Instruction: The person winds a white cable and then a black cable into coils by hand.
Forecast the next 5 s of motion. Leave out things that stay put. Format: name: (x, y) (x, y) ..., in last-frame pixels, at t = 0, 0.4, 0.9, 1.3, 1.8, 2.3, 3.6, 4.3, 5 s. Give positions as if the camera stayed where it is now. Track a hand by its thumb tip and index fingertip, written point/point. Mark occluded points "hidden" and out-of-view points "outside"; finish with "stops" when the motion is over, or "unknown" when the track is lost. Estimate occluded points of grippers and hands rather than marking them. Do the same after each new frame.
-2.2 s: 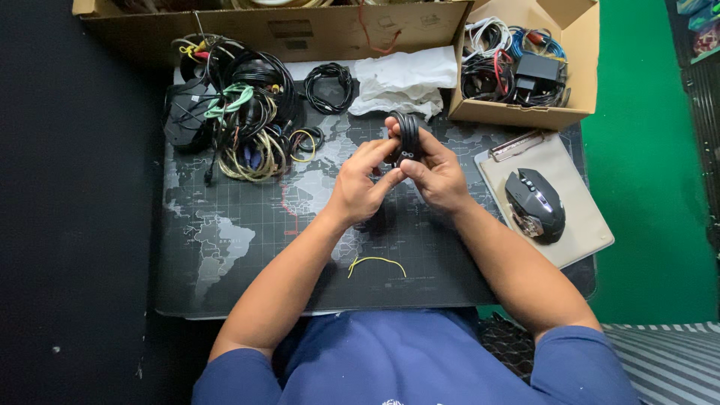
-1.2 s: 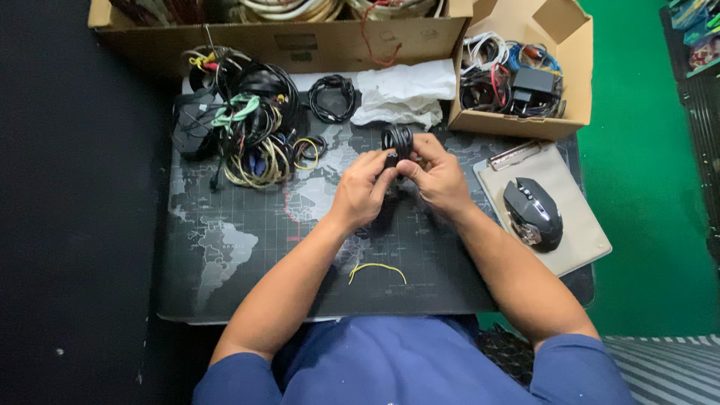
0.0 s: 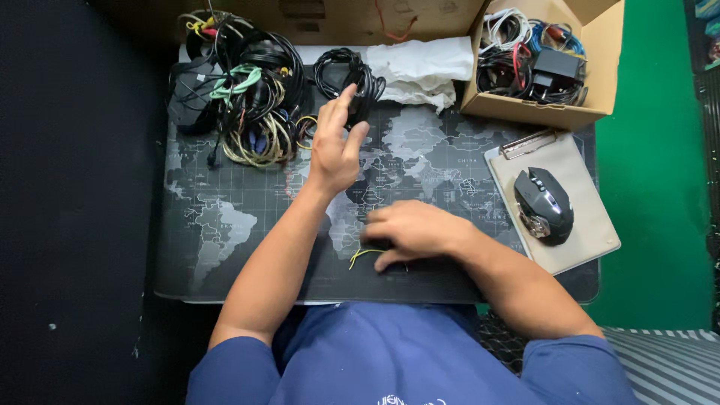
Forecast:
coiled black cable: (366, 94) (374, 101) (386, 116) (402, 120) (405, 123) (410, 127) (400, 132) (389, 142) (401, 147)
yellow wire tie: (369, 251) (377, 246) (424, 147) (422, 131) (409, 142) hidden hidden hidden (409, 153)
left hand: (365, 125)/(353, 83) (370, 132)/(366, 95) (383, 142)/(382, 102) (396, 151)/(391, 103) (395, 158)/(391, 108) (392, 166)/(399, 121) (393, 178)/(402, 168) (401, 181)/(408, 176) (397, 167)/(399, 161)
right hand: (377, 267)/(369, 238) (374, 239)/(375, 229) (424, 136)/(430, 132) (419, 136)/(422, 127) (409, 154)/(404, 124) (405, 147)/(406, 127) (406, 156)/(401, 134) (409, 170)/(394, 142) (415, 165)/(404, 132)

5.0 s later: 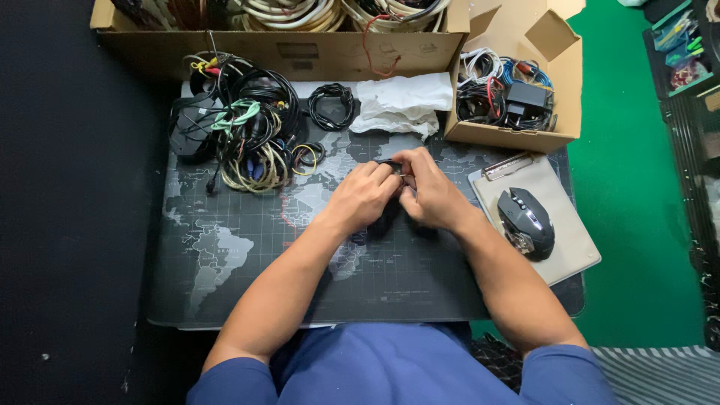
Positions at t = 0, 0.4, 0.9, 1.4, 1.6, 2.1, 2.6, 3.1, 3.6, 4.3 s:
coiled black cable: (394, 172) (393, 170) (392, 170) (390, 173) (390, 170) (398, 190) (391, 190) (388, 190) (394, 182) (380, 167)
yellow wire tie: (402, 178) (402, 175) (400, 173) (397, 171) (397, 172) (400, 176) (395, 170) (396, 171) (396, 173) (380, 167)
left hand: (391, 191)/(392, 185) (393, 190)/(396, 184) (395, 182)/(391, 180) (393, 187)/(391, 159) (392, 183)/(394, 171) (390, 188)/(396, 182) (390, 180)/(390, 176) (387, 175)/(387, 170) (394, 180)/(391, 168) (367, 156)/(365, 154)
right hand: (408, 189)/(396, 158) (411, 178)/(412, 174) (400, 188)/(400, 181) (403, 178)/(403, 174) (402, 176)/(403, 173) (404, 181)/(403, 184) (400, 177)/(403, 172) (396, 182)/(396, 176) (400, 170)/(397, 171) (387, 179)/(392, 178)

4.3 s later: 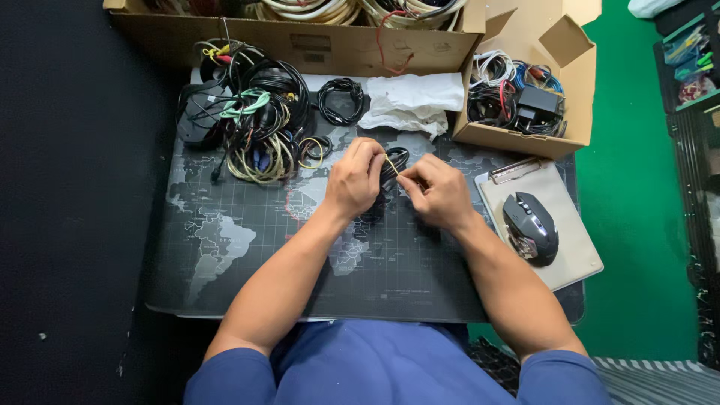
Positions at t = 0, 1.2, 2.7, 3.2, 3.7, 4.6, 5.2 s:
coiled black cable: (393, 166) (400, 166) (403, 153) (403, 157) (406, 158) (402, 157) (402, 164)
yellow wire tie: (393, 166) (406, 169) (419, 180) (429, 170) hidden hidden hidden
left hand: (380, 155)/(379, 153) (392, 165)/(389, 163) (355, 144)/(351, 133) (400, 160)/(383, 135) (402, 171)/(394, 138) (391, 162)/(390, 137) (382, 153)/(387, 135)
right hand: (400, 178)/(405, 178) (423, 163)/(419, 176) (431, 170)/(435, 171) (440, 169)/(445, 150) (412, 169)/(429, 139) (411, 170)/(424, 138) (414, 170)/(420, 141)

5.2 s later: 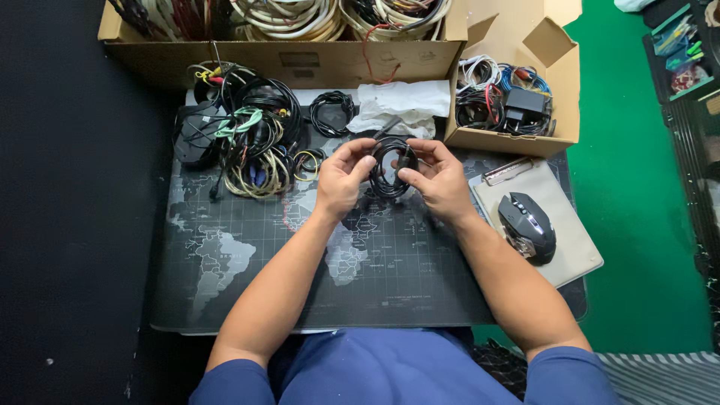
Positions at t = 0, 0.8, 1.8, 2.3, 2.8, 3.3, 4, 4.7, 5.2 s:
coiled black cable: (391, 168) (395, 162) (402, 161) (389, 170) (379, 177) (402, 155) (392, 164) stops
left hand: (372, 158)/(375, 140) (348, 146)/(351, 126) (372, 163)/(379, 150) (360, 166)/(373, 142) (366, 175)/(371, 143) (365, 160)/(371, 146) (373, 171)/(370, 139) (382, 175)/(385, 148) (378, 169)/(375, 137)
right hand: (403, 173)/(408, 144) (410, 170)/(416, 142) (418, 165)/(420, 134) (403, 176)/(406, 146) (393, 182)/(394, 153) (415, 161)/(422, 132) (405, 170)/(408, 142) (437, 150)/(420, 140) (427, 152)/(422, 149)

